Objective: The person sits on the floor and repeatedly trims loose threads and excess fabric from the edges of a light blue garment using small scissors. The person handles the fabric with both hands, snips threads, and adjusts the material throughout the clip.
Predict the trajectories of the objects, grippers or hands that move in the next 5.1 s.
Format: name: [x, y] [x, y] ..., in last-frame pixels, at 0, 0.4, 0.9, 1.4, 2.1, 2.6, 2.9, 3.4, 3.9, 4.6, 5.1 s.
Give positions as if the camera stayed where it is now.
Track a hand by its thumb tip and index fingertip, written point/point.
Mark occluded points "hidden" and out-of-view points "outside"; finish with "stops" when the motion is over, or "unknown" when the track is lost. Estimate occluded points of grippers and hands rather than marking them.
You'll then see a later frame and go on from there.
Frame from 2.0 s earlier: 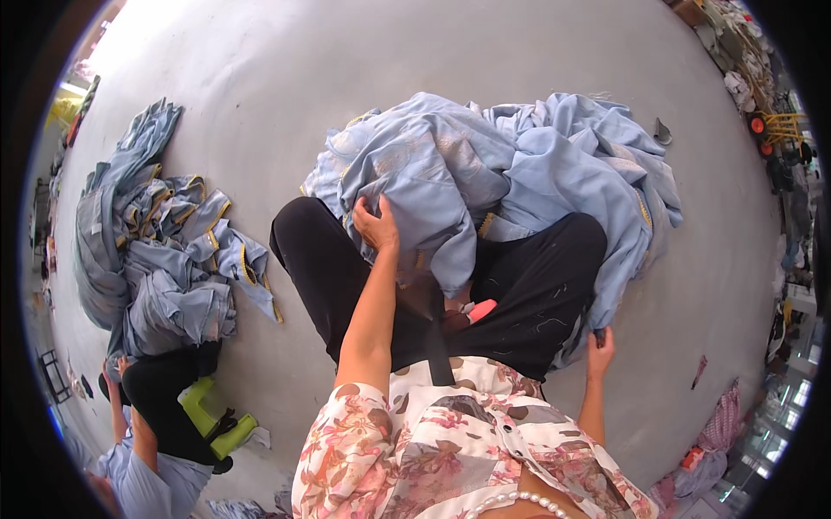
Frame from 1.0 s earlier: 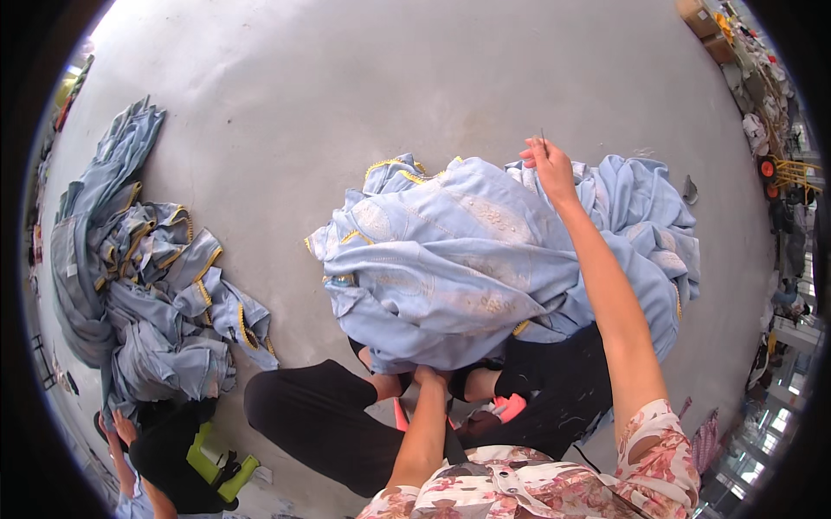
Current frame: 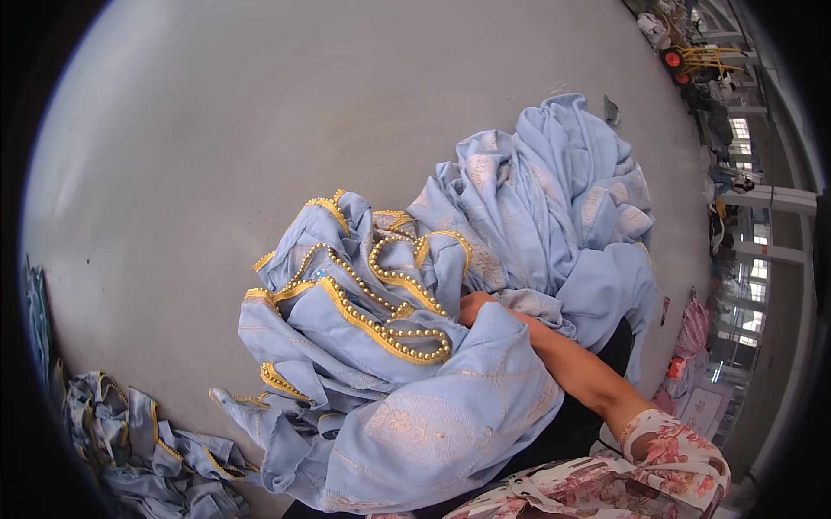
small thread scissors: hidden hidden hidden hidden hidden [625, 424] [544, 423] [607, 455] [667, 344] [655, 444] [673, 428]
light blue garment with gold beaded trim: [403, 370] [400, 360] [483, 385] [461, 424] [434, 410] [584, 507] [529, 486] outside [549, 443] [665, 463] [663, 463]
left hand: [323, 425]/[326, 416] [369, 348]/[372, 339] [537, 367]/[531, 353] [511, 422]/[505, 405] [396, 457]/[386, 443] outside [435, 511]/[434, 510] outside [559, 491]/[554, 482] [617, 457]/[626, 450] [626, 455]/[623, 447]
right hand: [453, 336]/[444, 332] [478, 354]/[470, 349] [532, 393]/[524, 389] [511, 403]/[503, 395] [413, 331]/[406, 313] [623, 428]/[619, 415] [549, 445]/[507, 437] [585, 473]/[587, 467] [655, 346]/[649, 339] [642, 455]/[659, 434] [667, 432]/[663, 425]

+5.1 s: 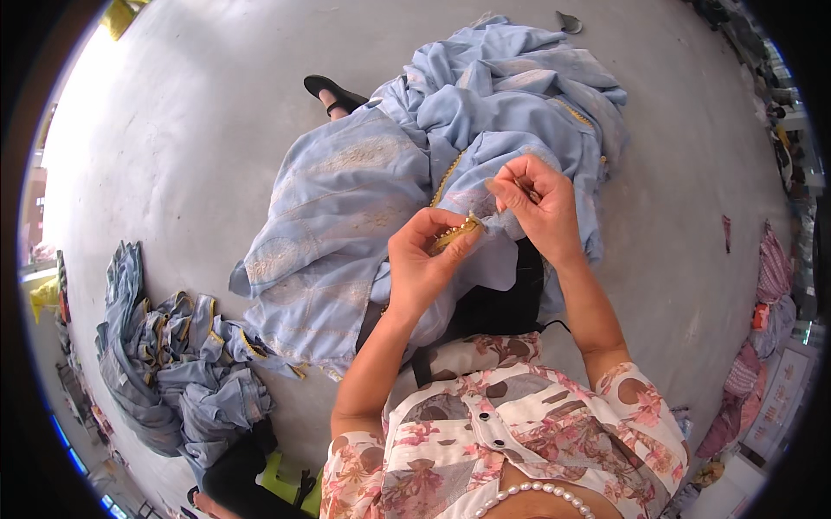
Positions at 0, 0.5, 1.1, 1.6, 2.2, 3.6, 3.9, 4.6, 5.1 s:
small thread scissors: [530, 193] [484, 217] [483, 209] [492, 218] [488, 225] [513, 232] [672, 184] [499, 189] [731, 217]
light blue garment with gold beaded trim: [435, 188] [428, 186] [429, 185] [434, 183] [439, 183] [449, 184] [460, 204] [449, 215] [496, 226]
left hand: [472, 235]/[464, 225] [452, 228]/[449, 222] [463, 223]/[456, 204] [452, 227]/[451, 214] [460, 234]/[462, 230] [455, 235]/[457, 220] [367, 229]/[367, 218] [451, 241]/[436, 230] [488, 336]/[480, 271]
right hand: [492, 183]/[501, 185] [479, 221]/[489, 218] [482, 213]/[493, 213] [487, 222]/[491, 223] [481, 232]/[498, 223] [488, 246]/[490, 225] [664, 174]/[660, 172] [479, 200]/[468, 168] [713, 200]/[712, 201]

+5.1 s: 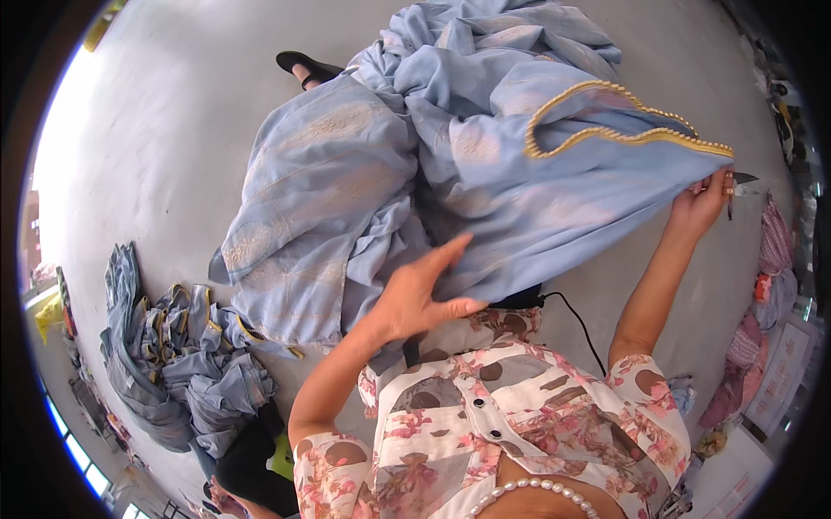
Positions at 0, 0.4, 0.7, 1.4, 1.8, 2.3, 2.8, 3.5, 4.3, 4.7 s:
small thread scissors: [738, 179] [667, 151] [553, 170] [611, 214] [572, 198] [516, 199] [528, 192] [512, 162] [490, 193] [486, 202]
light blue garment with gold beaded trim: [480, 188] [495, 169] [486, 163] [479, 176] [482, 166] [475, 146] [465, 138] [463, 150] [453, 146] [453, 146]
left hand: [476, 309]/[465, 238] [457, 287]/[453, 282] [489, 261]/[482, 256] [473, 224]/[468, 220] [514, 247]/[521, 243] [479, 159]/[465, 137] [445, 155]/[455, 133] [454, 198]/[470, 184] [446, 201]/[462, 171] [453, 213]/[465, 177]
right hand: [718, 160]/[717, 161] [654, 147]/[655, 149] [543, 173]/[538, 178] [589, 217]/[590, 219] [556, 197]/[557, 191] [504, 203]/[509, 193] [503, 202]/[519, 175] [485, 167]/[490, 170] [485, 197]/[495, 193] [487, 206]/[494, 200]

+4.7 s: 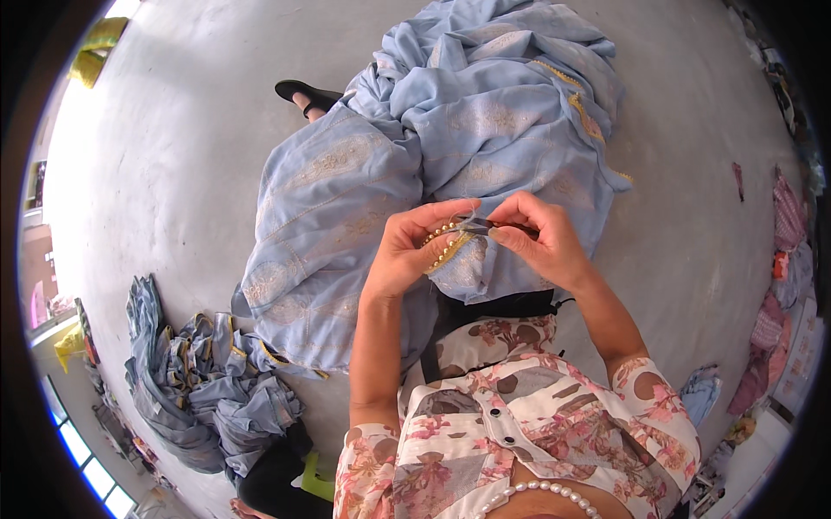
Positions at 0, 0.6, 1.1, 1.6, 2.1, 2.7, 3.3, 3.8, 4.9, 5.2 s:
small thread scissors: [491, 227] [508, 212] [625, 118] [697, 130] [590, 181] [337, 302] [417, 340] hidden [388, 107] [373, 101]
light blue garment with gold beaded trim: [454, 175] [452, 178] [463, 189] [349, 225] [330, 255] [321, 272] [329, 267] [331, 268] [349, 266] [355, 247]
left hand: [458, 242]/[468, 205] [455, 248]/[460, 202] [448, 240]/[440, 180] [286, 255]/[272, 242] [365, 311]/[362, 304] [412, 330]/[401, 327] [259, 282]/[238, 267] [247, 285]/[236, 289] [295, 296]/[290, 290] [260, 260]/[267, 252]
right hand: [491, 232]/[498, 224] [501, 219]/[502, 206] [594, 112]/[592, 114] [683, 117]/[679, 115] [413, 187]/[411, 182] [328, 299]/[310, 299] [413, 317]/[401, 316] [440, 339]/[429, 335] [369, 153]/[374, 144] [365, 123]/[373, 119]

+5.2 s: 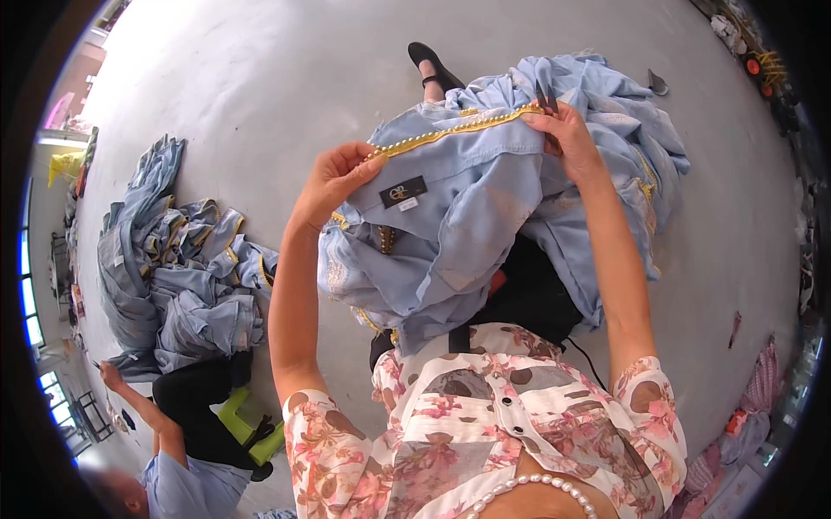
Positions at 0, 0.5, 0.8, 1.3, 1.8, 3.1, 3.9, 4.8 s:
small thread scissors: [547, 103] [722, 269] [684, 282] [483, 259] [614, 206] [579, 105] [535, 178] [534, 182]
light blue garment with gold beaded trim: [461, 201] [476, 243] [508, 261] [473, 290] [495, 253] [490, 212] [506, 221] [501, 225]
left hand: [375, 159]/[380, 157] [378, 233]/[367, 205] [388, 266]/[389, 247] [467, 390]/[474, 367] [455, 268]/[462, 241] [474, 217]/[471, 202] [498, 182]/[494, 173] [500, 193]/[503, 185]
right hand: [533, 113]/[536, 115] [708, 250]/[705, 245] [680, 278]/[683, 275] [503, 245]/[486, 229] [571, 200]/[575, 200] [553, 105]/[558, 109] [534, 190]/[553, 172] [532, 188]/[552, 181]

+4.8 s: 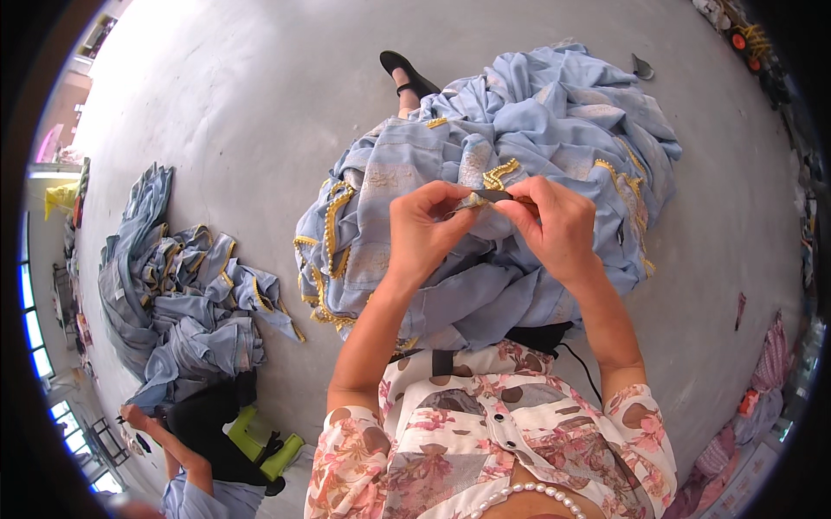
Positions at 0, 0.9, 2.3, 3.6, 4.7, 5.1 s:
small thread scissors: [499, 197] [528, 181] [536, 204] [401, 222] [463, 167] [444, 298]
light blue garment with gold beaded trim: [474, 240] [487, 241] [487, 241] [398, 260] [403, 252] [410, 271]
left hand: [467, 210]/[470, 200] [506, 217]/[498, 207] [488, 226]/[488, 177] [368, 268]/[360, 266] [289, 228]/[288, 224] [378, 305]/[364, 301]
right hand: [497, 204]/[518, 193] [506, 185]/[518, 179] [521, 213]/[524, 184] [405, 215]/[398, 204] [453, 172]/[453, 165] [437, 304]/[434, 290]

